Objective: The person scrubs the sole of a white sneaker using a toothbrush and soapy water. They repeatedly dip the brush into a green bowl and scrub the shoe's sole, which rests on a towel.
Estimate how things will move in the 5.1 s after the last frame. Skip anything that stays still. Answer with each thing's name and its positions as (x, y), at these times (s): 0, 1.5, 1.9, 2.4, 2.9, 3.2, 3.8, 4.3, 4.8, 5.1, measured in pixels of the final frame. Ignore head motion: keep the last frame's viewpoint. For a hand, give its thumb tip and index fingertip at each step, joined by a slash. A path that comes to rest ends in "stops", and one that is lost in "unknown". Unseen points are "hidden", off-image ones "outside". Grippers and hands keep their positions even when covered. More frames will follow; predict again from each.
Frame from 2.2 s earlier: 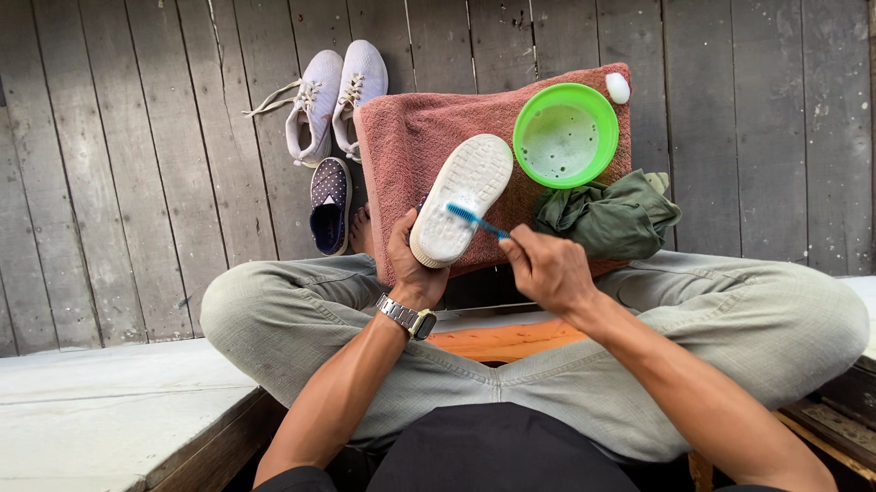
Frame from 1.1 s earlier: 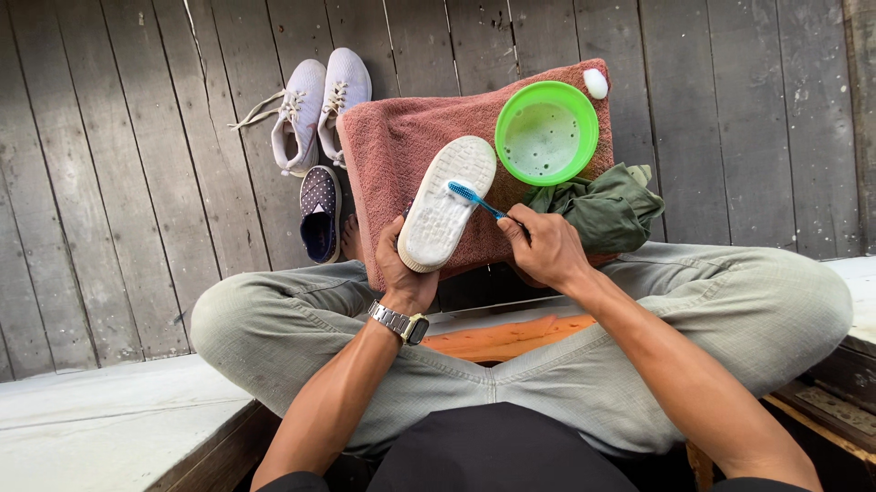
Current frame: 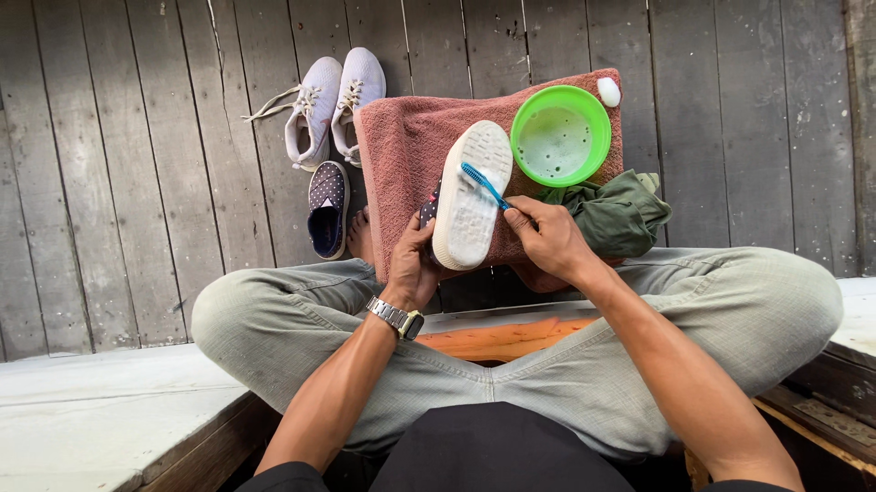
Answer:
left hand: (435, 222)/(437, 208) (432, 247)/(432, 214) (430, 258)/(432, 228) (424, 251)/(430, 224) (423, 162)/(432, 156) (433, 164)/(434, 151) (436, 164)/(434, 152) (429, 159)/(434, 153) stops
right hand: (509, 210)/(498, 208) (498, 211)/(486, 197) (497, 214)/(484, 199) (505, 205)/(500, 198) (514, 197)/(518, 203) (511, 201)/(515, 210) (513, 194)/(519, 211) (506, 197)/(515, 208) (515, 186)/(517, 201) (517, 184)/(520, 203)

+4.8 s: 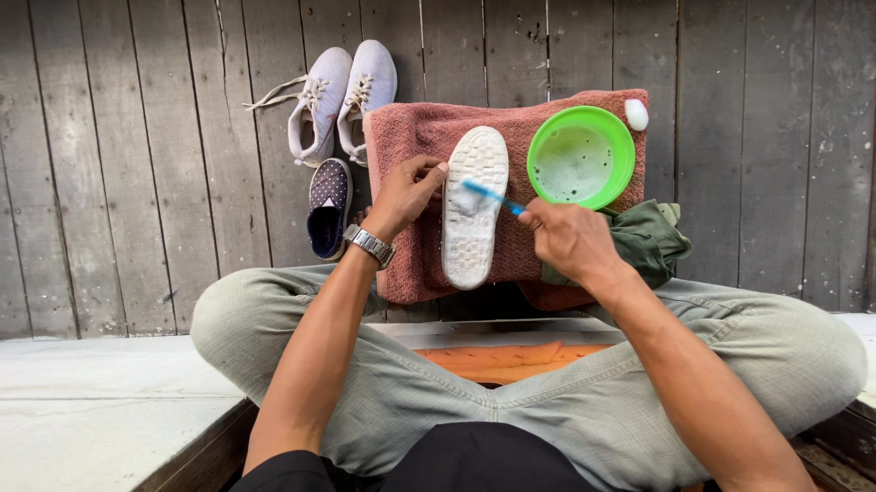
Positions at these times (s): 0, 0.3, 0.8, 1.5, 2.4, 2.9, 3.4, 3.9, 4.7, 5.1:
blue toothbrush: (501, 200) (502, 204) (495, 223) (510, 201) (505, 218) (514, 190) (515, 185) (520, 167) (515, 172) (495, 198)
right hand: (532, 210)/(532, 225) (535, 210)/(536, 228) (526, 221)/(535, 241) (538, 205)/(544, 221) (541, 216)/(549, 235) (543, 200)/(545, 219) (540, 200)/(553, 214) (544, 182)/(553, 201) (537, 185)/(551, 208) (518, 205)/(530, 227)

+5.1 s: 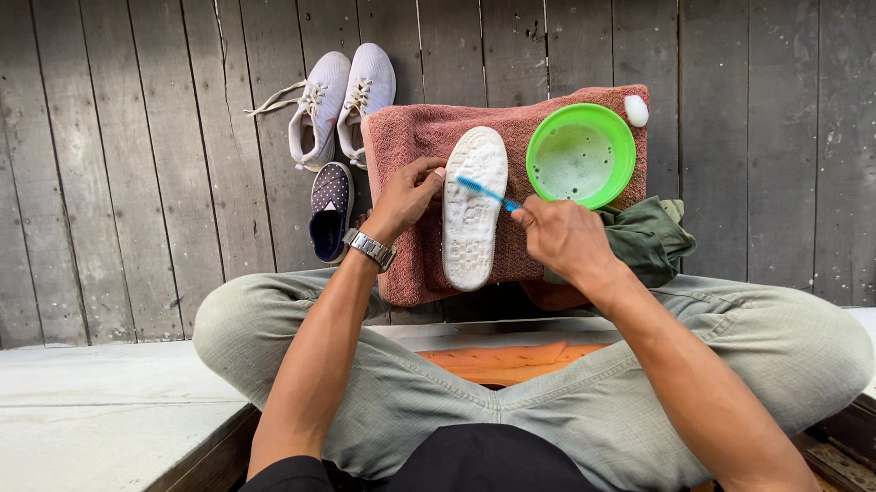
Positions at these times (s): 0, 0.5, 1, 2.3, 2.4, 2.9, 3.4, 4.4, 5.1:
blue toothbrush: (494, 197) (510, 181) (490, 200) (500, 207) (515, 193) (498, 214) (519, 186) (499, 163) (494, 178)
right hand: (517, 204)/(530, 225) (531, 194)/(547, 214) (514, 208)/(528, 224) (526, 218)/(537, 235) (542, 202)/(555, 225) (524, 225)/(539, 241) (540, 203)/(552, 224) (525, 182)/(528, 191) (524, 196)/(523, 206)

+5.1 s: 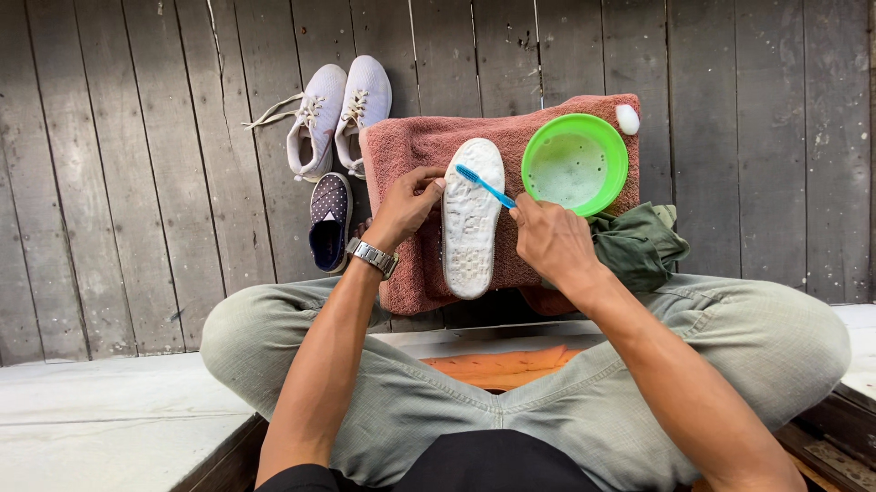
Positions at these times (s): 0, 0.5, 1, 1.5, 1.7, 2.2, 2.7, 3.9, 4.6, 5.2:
blue toothbrush: (491, 190) (505, 182) (489, 203) (507, 194) (489, 208) (511, 183) (513, 190) (518, 185) (501, 187) (493, 203)
right hand: (521, 207)/(521, 217) (535, 199)/(538, 212) (520, 217)/(524, 228) (547, 200)/(541, 214) (535, 215)/(528, 229) (544, 196)/(543, 214) (539, 210)/(544, 223) (545, 206)/(547, 217) (528, 206)/(528, 217) (519, 225)/(522, 232)

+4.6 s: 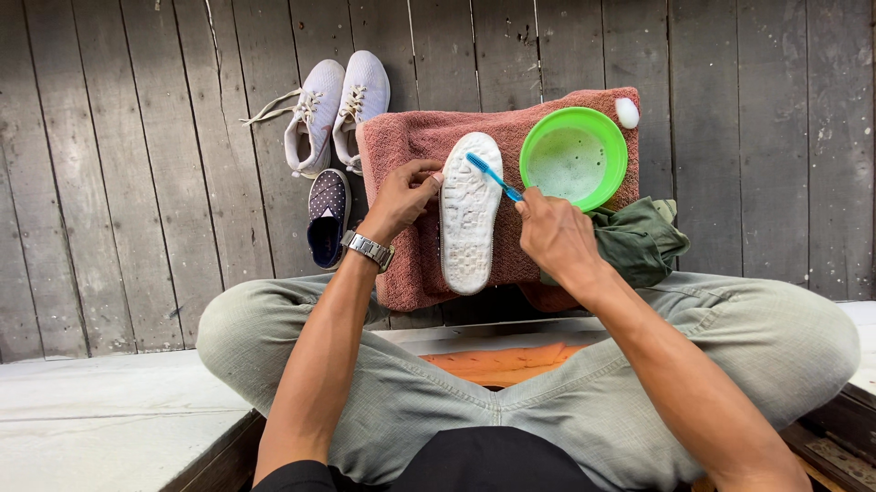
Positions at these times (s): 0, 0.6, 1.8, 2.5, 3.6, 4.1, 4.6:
blue toothbrush: (500, 180) (491, 196) (488, 214) (497, 207) (511, 201) (509, 202) (507, 207)
right hand: (526, 199)/(526, 211) (518, 218)/(521, 226) (532, 240)/(522, 243) (532, 230)/(530, 232) (542, 220)/(542, 228) (540, 225)/(543, 230) (535, 228)/(536, 235)

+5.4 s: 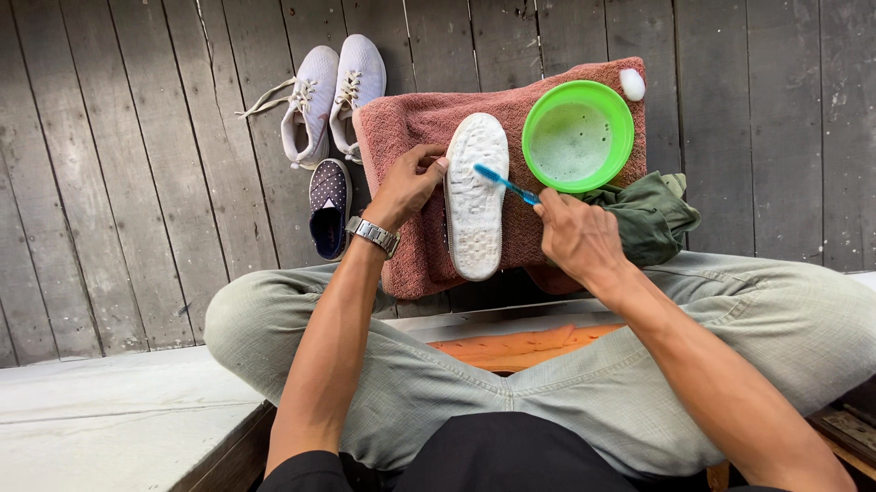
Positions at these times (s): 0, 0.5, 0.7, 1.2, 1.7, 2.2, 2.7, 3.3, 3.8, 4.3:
blue toothbrush: (512, 187) (506, 166) (499, 193) (510, 195) (517, 186) (506, 193) (505, 209) (510, 193) (503, 216) (513, 219)
right hand: (544, 203)/(543, 212) (535, 186)/(536, 195) (529, 211)/(531, 220) (541, 216)/(543, 222) (545, 205)/(553, 209) (541, 207)/(538, 217) (540, 224)/(542, 229) (543, 206)/(541, 218) (540, 230)/(541, 235) (560, 235)/(552, 237)

